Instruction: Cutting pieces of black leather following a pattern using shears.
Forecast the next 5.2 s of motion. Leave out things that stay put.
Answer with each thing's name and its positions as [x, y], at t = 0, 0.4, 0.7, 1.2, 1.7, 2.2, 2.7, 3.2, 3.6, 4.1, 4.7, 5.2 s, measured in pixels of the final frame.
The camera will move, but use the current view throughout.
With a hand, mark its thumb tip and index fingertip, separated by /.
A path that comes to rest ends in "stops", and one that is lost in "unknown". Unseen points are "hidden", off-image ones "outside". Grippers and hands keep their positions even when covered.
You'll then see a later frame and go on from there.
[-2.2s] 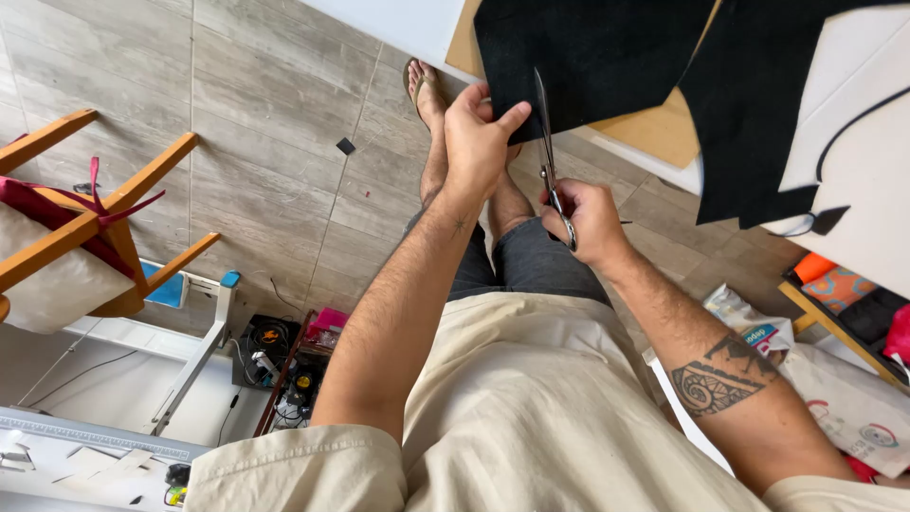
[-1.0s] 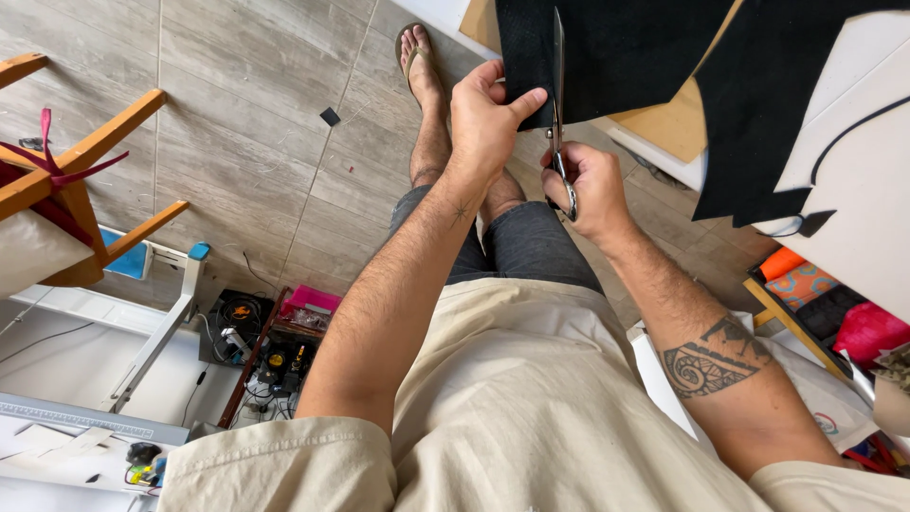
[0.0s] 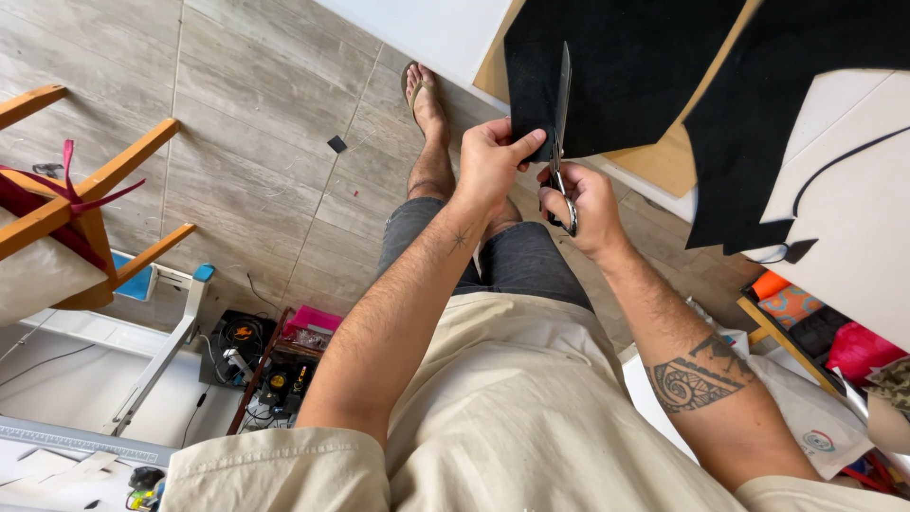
metal shears: [557, 159] [557, 184] [620, 259] [601, 191] [652, 239] [638, 220] [635, 196] [640, 182] [646, 187] [640, 188] [652, 175] [791, 134]
black leather panel: [614, 68] [619, 69] [616, 89] [606, 84] [605, 144] [605, 138] [583, 108] [619, 93] [638, 83] [621, 67] [584, 72] [584, 72]
small black leather offcut: hidden hidden hidden hidden hidden [571, 246] [560, 202] [581, 185] [586, 183] [588, 192] [608, 205] [525, 106]
left hand: [538, 135]/[532, 133] [542, 136]/[534, 134] [537, 128]/[525, 119] [534, 146]/[474, 74] [581, 259]/[492, 138] [568, 251]/[495, 116] [542, 179]/[454, 86] [560, 159]/[487, 66] [570, 160]/[485, 59] [581, 168]/[461, 59] [594, 182]/[491, 49] [521, 96]/[525, 69]
right hand: [542, 193]/[538, 185] [539, 224]/[534, 215] [616, 293]/[609, 284] [621, 230]/[606, 216] [698, 288]/[679, 268] [688, 261]/[658, 247] [673, 234]/[653, 222] [678, 233]/[643, 210] [671, 233]/[658, 218] [663, 234]/[645, 218] [666, 230]/[660, 219] [760, 179]/[752, 163]

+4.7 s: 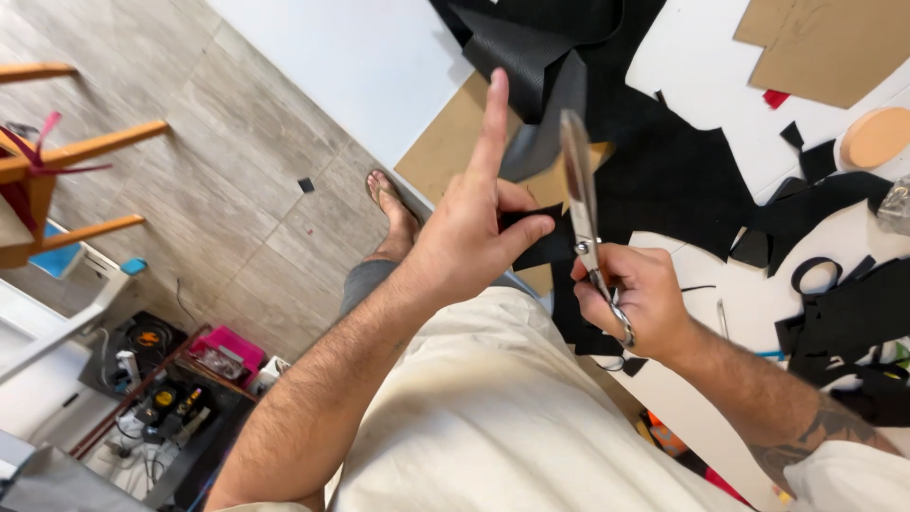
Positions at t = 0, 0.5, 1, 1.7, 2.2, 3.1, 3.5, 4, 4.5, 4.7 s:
metal shears: [586, 242] [701, 256] [690, 314] [554, 342] [514, 260] [511, 253] [512, 252] [512, 240] stops
black leather panel: [547, 121] [547, 121] [547, 121] [556, 141] [550, 131] [545, 150] [548, 159] [541, 170] [537, 178] [532, 179]
small black leather offcut: [540, 238] [487, 155] [690, 130] stops
left hand: [537, 224]/[487, 85] [504, 150]/[514, 130] [592, 148]/[593, 154] [504, 202]/[503, 202] [510, 211]/[503, 198] [507, 209]/[499, 198] [511, 211]/[503, 199] [511, 213]/[503, 200] [500, 207]/[501, 194] [497, 208]/[498, 193]
right hand: [585, 291]/[583, 280] [671, 284]/[669, 271] [659, 341]/[661, 325] [533, 370]/[536, 358] [496, 295]/[500, 281] [493, 282]/[500, 281] [492, 288]/[497, 284] [494, 275]/[498, 274] [496, 267]/[496, 258] [492, 268]/[493, 263]

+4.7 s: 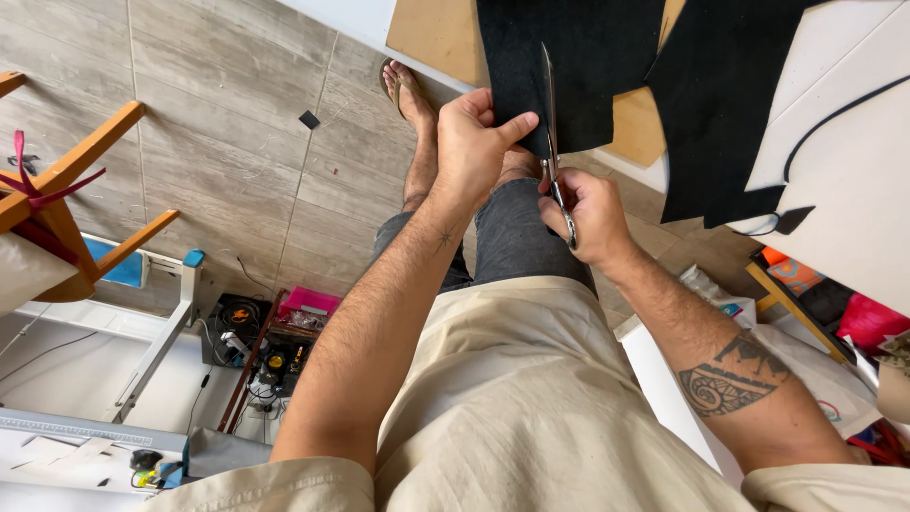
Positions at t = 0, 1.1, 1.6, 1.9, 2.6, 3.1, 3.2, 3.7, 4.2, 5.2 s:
metal shears: [552, 156] [584, 149] [542, 144] [542, 139] [543, 131] [539, 127] [535, 131] [524, 131] [512, 123] [491, 119]
black leather panel: [566, 68] [548, 10] [533, 35] [530, 34] [519, 29] [511, 29] [508, 32] [490, 17] [499, 2] [482, 7]
small black leather offcut: hidden hidden [480, 139] [478, 138] [474, 141] [458, 137] [455, 139] [439, 133] [445, 131] [438, 141]
left hand: [527, 126]/[522, 104] [484, 111]/[441, 94] [490, 150]/[388, 82] [487, 146]/[375, 72] [480, 139]/[375, 80] [455, 137]/[352, 64] [443, 127]/[329, 90] [426, 126]/[313, 100] [431, 127]/[312, 87] [427, 129]/[302, 99]
right hand: [545, 205]/[545, 198] [625, 182]/[613, 178] [581, 172]/[578, 175] [587, 165]/[586, 168] [579, 159]/[583, 160] [576, 157]/[583, 153] [570, 159]/[576, 157] [558, 159]/[555, 157] [555, 144]/[543, 147] [537, 146]/[526, 142]

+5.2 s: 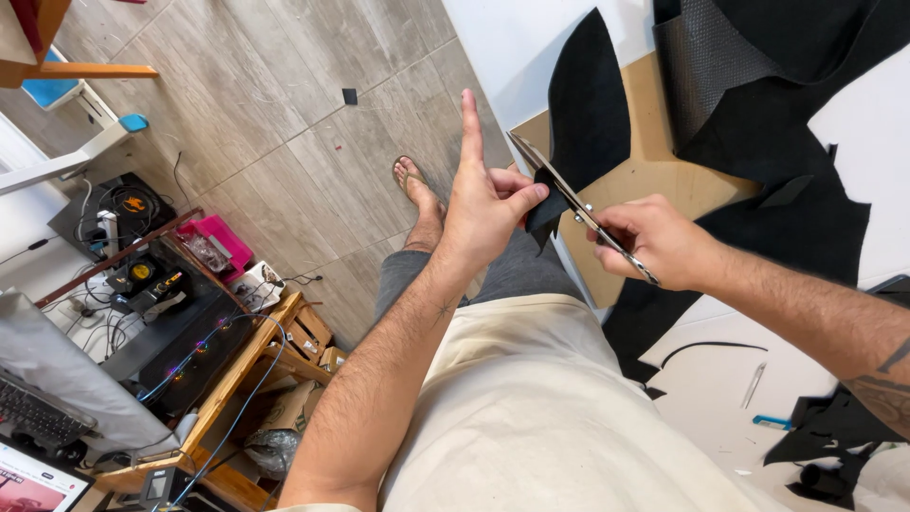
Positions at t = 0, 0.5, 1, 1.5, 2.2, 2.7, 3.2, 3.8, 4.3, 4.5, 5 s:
metal shears: [583, 212] [589, 187] [775, 325] [670, 427] [714, 499] [592, 509] outside [645, 471] [615, 462] [651, 441] [686, 312]
black leather panel: [587, 107] [545, 113] [539, 137] [586, 127] [605, 271] [764, 463] [803, 441] stops
large black leather sheet: [775, 156] [775, 156] [775, 156] [775, 156] [775, 156] [775, 156] [757, 131] [765, 160] [824, 190] [819, 194] [804, 176]
small black leather offcut: [545, 206] [512, 196] [595, 207] outside stops
left hand: [539, 190]/[458, 101] [501, 181]/[437, 126] [601, 196]/[619, 193] [672, 194]/[722, 100] outside/[814, 507] outside [909, 409]/outside [691, 290]/[699, 288] [683, 282]/[720, 271] [700, 313]/[779, 300] [742, 276]/[809, 244]
right hand: [604, 252]/[597, 244] [586, 234]/[594, 219] [732, 350]/[745, 336] [637, 427]/[650, 425] [678, 490]/[709, 496] [574, 499]/[605, 502] outside [606, 477]/[628, 464] [580, 477]/[599, 456] [612, 448]/[623, 434] [651, 330]/[662, 312]

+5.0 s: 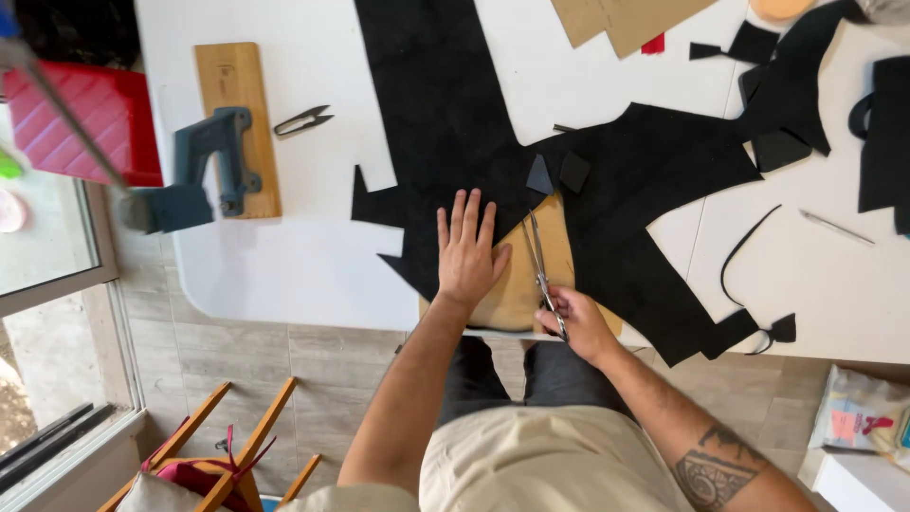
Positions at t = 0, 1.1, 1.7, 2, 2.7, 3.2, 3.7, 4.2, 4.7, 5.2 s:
metal shears: [543, 280] [505, 228] [506, 230] [505, 226] [509, 234] [515, 259] [519, 242] [522, 244] [522, 258] [521, 252]
large black leather sheet: [491, 164] [491, 164] [491, 164] [491, 164] [491, 164] [459, 177] [467, 182] [468, 185] [460, 187] [462, 196]
left hand: [508, 244]/[492, 203] [482, 213]/[481, 187] [482, 211]/[482, 188] [483, 213]/[483, 191] [481, 212]/[481, 191] [476, 225]/[454, 181] [467, 214]/[430, 170] [464, 208]/[418, 170] [460, 219]/[412, 184] [485, 232]/[485, 209]
right hand: [538, 316]/[539, 295] [485, 261]/[493, 245] [492, 258]/[491, 250] [491, 252]/[492, 242] [497, 263]/[496, 256] [506, 286]/[504, 277] [508, 269]/[511, 264] [512, 271]/[510, 263] [516, 283]/[513, 276] [510, 279]/[510, 272]

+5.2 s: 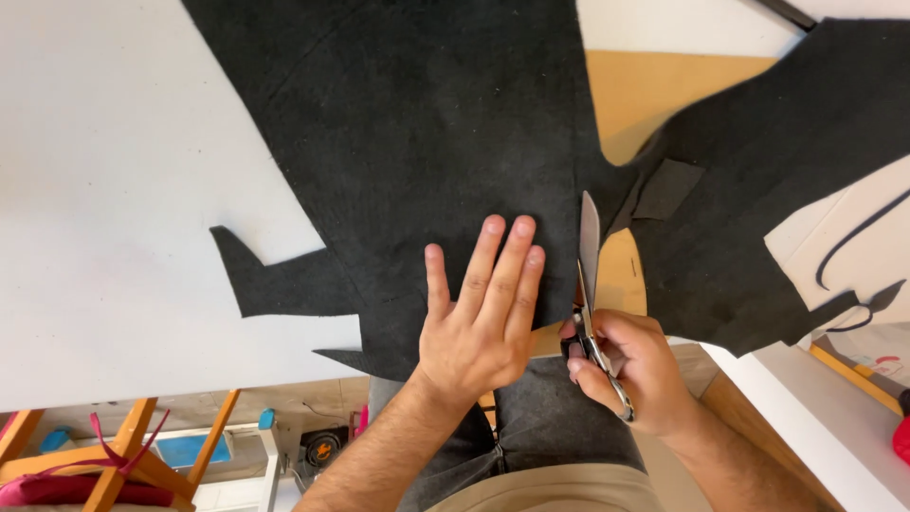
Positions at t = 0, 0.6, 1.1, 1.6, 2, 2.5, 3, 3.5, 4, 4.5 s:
metal shears: [586, 310] [582, 291] [584, 301] [585, 279] [588, 280] [586, 265] [587, 272] [589, 274] [596, 269] [594, 247]
large black leather sheet: [462, 171] [456, 171] [455, 163] [456, 164] [453, 162] [453, 160] [441, 160] [444, 159] stops
left hand: [530, 283]/[532, 241] [527, 287]/[533, 245] [524, 286]/[532, 248] [526, 287]/[535, 250] [530, 288]/[535, 249] [529, 290]/[538, 253] [530, 292]/[538, 255] stops
right hand: [573, 370]/[567, 345] [562, 351]/[567, 338] [571, 356]/[577, 350] [566, 341]/[578, 327] [572, 341]/[572, 337] [570, 332]/[572, 306] [570, 335]/[570, 322] [574, 341]/[579, 322] [580, 333]/[587, 330] [576, 323]/[584, 302]

